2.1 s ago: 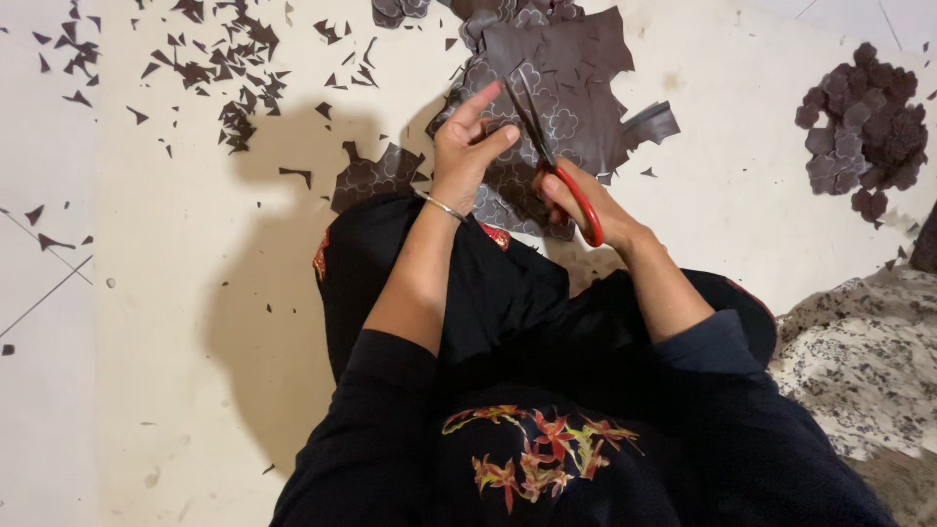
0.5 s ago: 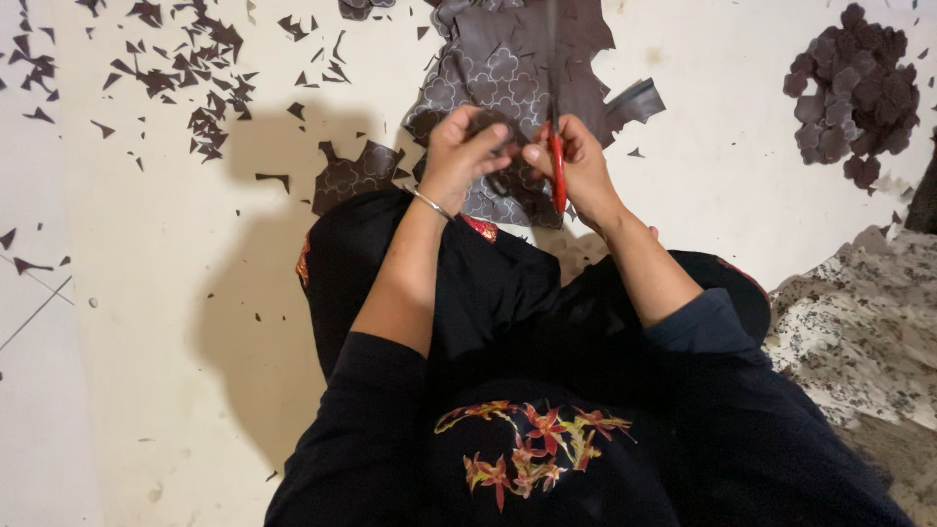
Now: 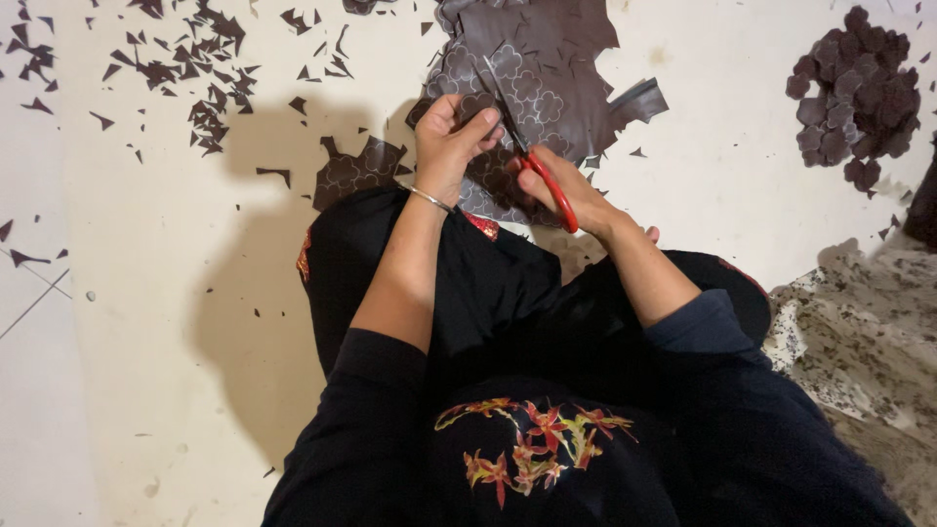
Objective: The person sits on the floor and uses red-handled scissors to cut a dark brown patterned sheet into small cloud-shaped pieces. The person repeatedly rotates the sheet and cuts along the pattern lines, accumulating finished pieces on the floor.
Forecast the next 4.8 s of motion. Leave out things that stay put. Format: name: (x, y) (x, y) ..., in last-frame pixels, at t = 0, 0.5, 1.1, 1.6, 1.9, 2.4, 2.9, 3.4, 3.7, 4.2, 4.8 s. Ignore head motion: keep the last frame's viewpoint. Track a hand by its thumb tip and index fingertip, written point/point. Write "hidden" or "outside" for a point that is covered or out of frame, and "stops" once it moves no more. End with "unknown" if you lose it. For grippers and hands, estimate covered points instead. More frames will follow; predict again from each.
red-handled scissors: (524, 154) (527, 149) (529, 133) (529, 118) (528, 110) (555, 77) (536, 83) (532, 95) (531, 94) (539, 92) (552, 90)
small brown cloud-shaped piece: (477, 111) (483, 105) (482, 88) (482, 72) (489, 71) (514, 77) (482, 58) stops
left hand: (491, 111)/(483, 106) (498, 106)/(489, 104) (495, 92)/(489, 84) (497, 75)/(490, 67) (502, 73)/(498, 65) (516, 72)/(512, 62) (490, 57)/(485, 60) (494, 59)/(491, 63) stops
right hand: (519, 175)/(516, 172) (535, 167)/(516, 172) (548, 152)/(528, 167) (544, 133)/(530, 153) (537, 116)/(528, 149) (532, 99)/(541, 103) (527, 97)/(519, 105) (534, 110)/(516, 123) (538, 102)/(515, 126) (553, 99)/(529, 131) (574, 100)/(553, 135)

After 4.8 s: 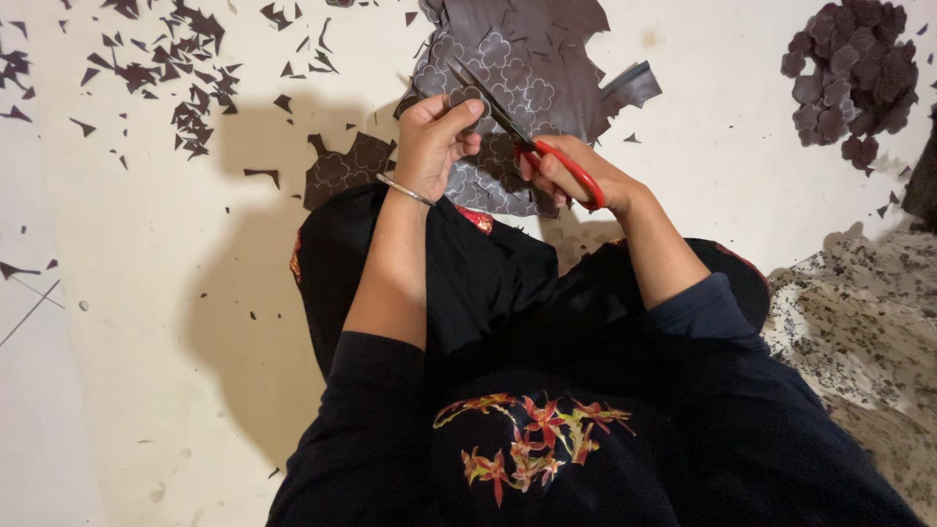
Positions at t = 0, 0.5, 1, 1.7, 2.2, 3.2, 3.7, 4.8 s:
red-handled scissors: (529, 142) (512, 135) (509, 128) (516, 108) (526, 81) (544, 61) (608, 49) (673, 60)
small brown cloud-shaped piece: (466, 104) (461, 96) (453, 90) (467, 113) (490, 113) (498, 90) hidden hidden
dark brown patterned sheet: (496, 79) (496, 79) (496, 79) (496, 79) (496, 79) (496, 79) (496, 79) (534, 95)
left hand: (476, 103)/(472, 112) (471, 96)/(467, 105) (463, 91)/(458, 99) (478, 116)/(476, 120) (476, 115)/(477, 105) (472, 88)/(484, 69) (472, 104)/(469, 93) (511, 82)/(506, 89)
right hand: (549, 159)/(534, 180) (527, 148)/(517, 172) (526, 133)/(521, 168) (506, 125)/(511, 135) (506, 105)/(510, 121) (517, 84)/(518, 94) (578, 58)/(583, 81) (642, 53)/(630, 94)

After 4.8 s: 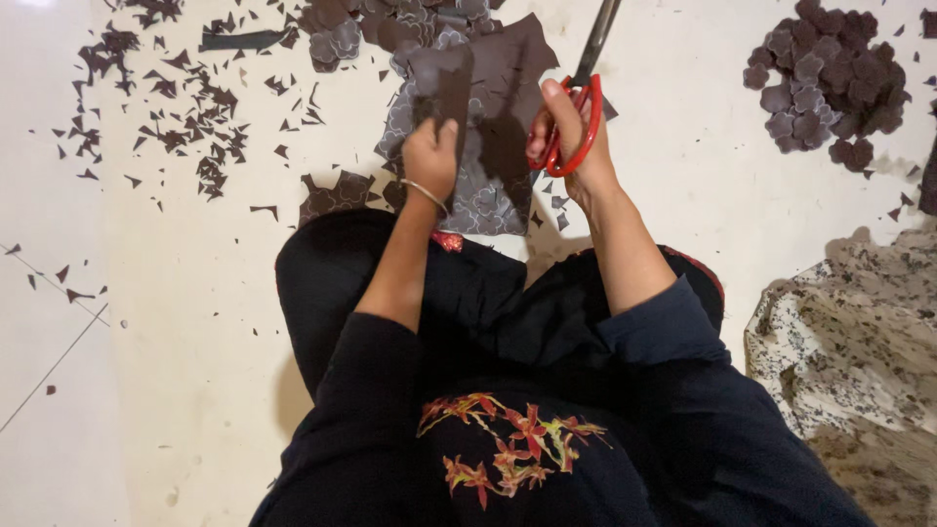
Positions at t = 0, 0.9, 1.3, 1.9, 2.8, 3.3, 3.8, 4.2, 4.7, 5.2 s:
red-handled scissors: (578, 82) (639, 90) (630, 89) (518, 142) (474, 139) (452, 169) (432, 171) (426, 168) stops
dark brown patterned sheet: (461, 124) (545, 103) (497, 120) (370, 106) (386, 110) (308, 106) (307, 100) (310, 102) (302, 99) (303, 101)
left hand: (455, 118)/(456, 126) (454, 180)/(485, 156) (458, 198)/(464, 174) (412, 152)/(413, 133) (400, 160)/(421, 149) (356, 131)/(347, 121) (372, 138)/(367, 122) stops
right hand: (548, 79)/(549, 115) (583, 119)/(582, 111) (575, 128)/(574, 118) (502, 157)/(509, 165) (447, 162)/(468, 164) (435, 188)/(465, 195) (417, 187)/(435, 193) (415, 182)/(436, 195) (416, 173)/(440, 195) (415, 175)/(449, 195)

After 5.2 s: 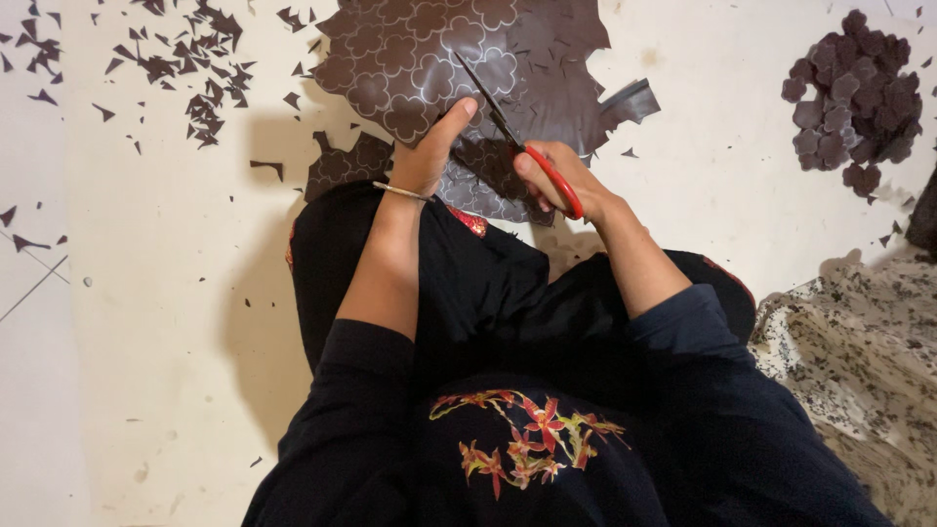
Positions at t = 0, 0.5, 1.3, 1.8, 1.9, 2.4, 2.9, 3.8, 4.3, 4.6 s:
red-handled scissors: (521, 146) (527, 142) (580, 165) (574, 155) (574, 155) (577, 155) (570, 161) (557, 163) (559, 143) (541, 152)
dark brown patterned sheet: (417, 57) (422, 54) (417, 65) (452, 60) (456, 57) (474, 51) (503, 63) (500, 83) (517, 60) (518, 67)
left hand: (468, 106)/(464, 88) (464, 105)/(459, 90) (451, 105)/(447, 93) (465, 114)/(462, 100) (467, 117)/(464, 98) (472, 123)/(466, 105) (478, 144)/(483, 97) (494, 155)/(495, 137) (489, 103)/(467, 73) (490, 100)/(480, 83)
right hand: (517, 156)/(533, 180) (520, 155)/(538, 176) (596, 164)/(583, 211) (582, 146)/(579, 201) (584, 144)/(580, 200) (587, 147)/(589, 202) (584, 158)/(584, 208) (575, 174)/(555, 205) (554, 156)/(549, 181) (538, 168)/(539, 188)

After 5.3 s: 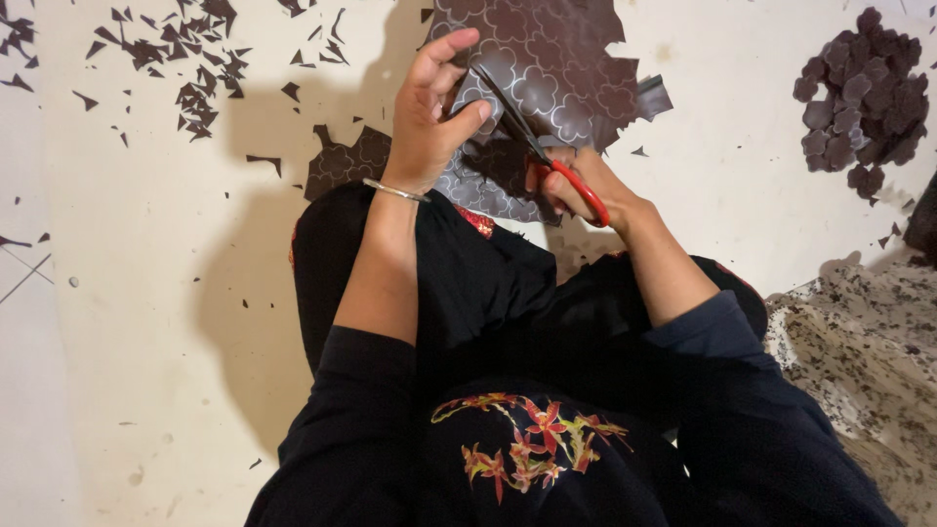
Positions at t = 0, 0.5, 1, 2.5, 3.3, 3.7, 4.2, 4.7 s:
left hand: (491, 111)/(475, 36) (489, 111)/(477, 35) (489, 115)/(480, 38) (496, 119)/(492, 33) (500, 121)/(497, 29) (501, 121)/(496, 26) (500, 128)/(500, 34) (489, 121)/(481, 21)
right hand: (550, 180)/(541, 193) (544, 173)/(554, 192) (572, 175)/(566, 195) (558, 165)/(552, 200) (564, 161)/(546, 200) (566, 156)/(560, 197) (574, 146)/(579, 197) (563, 141)/(580, 193)

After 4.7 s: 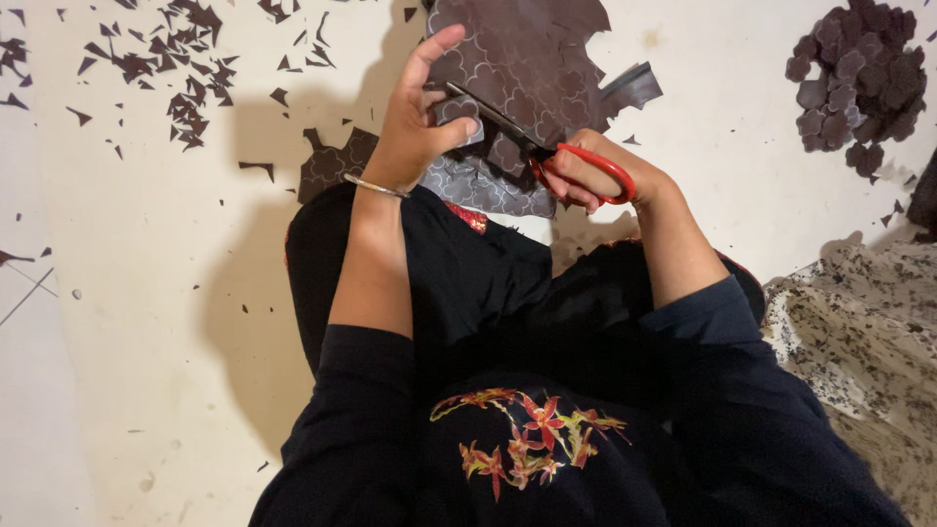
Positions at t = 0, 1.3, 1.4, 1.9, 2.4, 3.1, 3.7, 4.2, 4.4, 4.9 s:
red-handled scissors: (542, 149) (552, 174) (555, 174) (588, 153) (595, 164) (578, 202) (585, 208) (591, 206) (594, 189) (600, 160)
dark brown patterned sheet: (509, 81) (504, 93) (505, 94) (479, 123) stops
small brown cloud-shaped piece: hidden (481, 142) (484, 142) (492, 134) (529, 171) (527, 168) (533, 169) (533, 171) (526, 163) (553, 170)
left hand: (475, 131)/(462, 33) (500, 153)/(426, 31) (500, 155)/(430, 37) (517, 136)/(507, 109) (542, 166)/(538, 157) (539, 163)/(537, 166) (543, 166)/(542, 169) (544, 168)/(542, 174) (541, 161)/(536, 163) (559, 167)/(559, 162)
right hand: (549, 148)/(570, 197) (589, 171)/(580, 217) (590, 167)/(580, 217) (569, 181)/(564, 180) (579, 185)/(576, 186) (583, 221)/(558, 220) (605, 225)/(573, 238) (607, 221)/(595, 243) (600, 209)/(584, 225) (587, 180)/(580, 178)

